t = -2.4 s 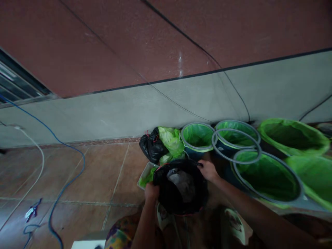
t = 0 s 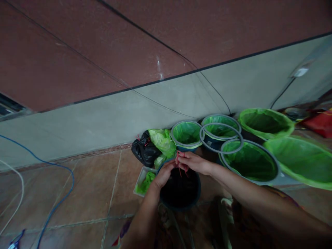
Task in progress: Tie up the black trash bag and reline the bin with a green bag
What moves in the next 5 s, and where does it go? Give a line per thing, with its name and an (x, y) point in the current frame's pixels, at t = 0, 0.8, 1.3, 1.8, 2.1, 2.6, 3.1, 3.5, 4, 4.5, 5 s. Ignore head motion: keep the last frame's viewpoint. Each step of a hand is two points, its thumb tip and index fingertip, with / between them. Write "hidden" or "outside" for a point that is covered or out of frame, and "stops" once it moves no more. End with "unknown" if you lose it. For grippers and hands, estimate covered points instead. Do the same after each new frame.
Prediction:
left hand: (177, 163)/(181, 163) (182, 169)/(189, 167) (183, 162)/(184, 171) (179, 167)/(182, 167) (178, 163)/(180, 165) (168, 163)/(168, 167) (178, 161)/(178, 164) (180, 163)/(182, 166) (178, 163)/(177, 164) (176, 167)/(179, 167) (178, 164)/(179, 163)
right hand: (175, 159)/(179, 166) (174, 151)/(173, 151) (180, 155)/(181, 159) (180, 169)/(178, 166) (181, 167)/(178, 166) (193, 164)/(192, 165) (181, 162)/(181, 165) (181, 157)/(176, 153) (182, 161)/(181, 165) (184, 165)/(181, 166) (179, 165)/(178, 167)

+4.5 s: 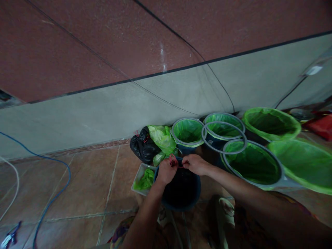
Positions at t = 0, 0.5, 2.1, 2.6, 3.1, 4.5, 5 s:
black trash bag with red drawstring: (180, 185) (181, 185) (180, 187) (169, 177) (144, 137) (150, 141) (150, 141)
green plastic bag: (144, 180) (144, 180) (144, 180) (144, 180) (144, 180) (144, 180) (137, 175)
clear plastic container: (144, 180) (144, 180) (144, 180) (144, 180) (144, 180) (149, 184) (142, 188)
left hand: (176, 166)/(179, 166) (178, 164)/(179, 162) (179, 175)/(181, 178) (165, 159)/(167, 160) (144, 129)/(144, 125) (142, 194)/(138, 197) unknown
right hand: (185, 165)/(182, 165) (179, 164)/(178, 166) (191, 180)/(181, 169) (174, 164)/(166, 167) unknown

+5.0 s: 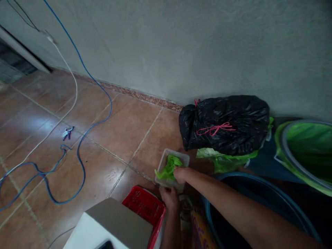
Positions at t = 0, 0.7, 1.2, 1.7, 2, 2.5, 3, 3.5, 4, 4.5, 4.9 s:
green plastic bag: (193, 166) (220, 163) outside outside (316, 245) outside outside outside outside outside outside
clear plastic container: (176, 171) (165, 177) hidden hidden hidden hidden hidden hidden hidden hidden hidden

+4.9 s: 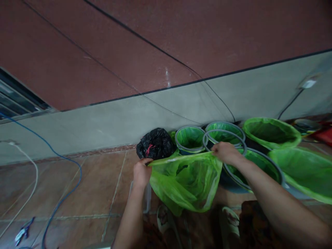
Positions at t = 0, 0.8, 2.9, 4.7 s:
green plastic bag: (185, 181) (184, 177) (203, 179) (178, 184)
left hand: (151, 166)/(154, 160) (159, 166)/(162, 160) (174, 161)/(177, 155) (168, 177)/(168, 174)
right hand: (214, 153)/(213, 155) (195, 155)/(194, 159) (177, 158)/(180, 163) (177, 176)/(178, 178)

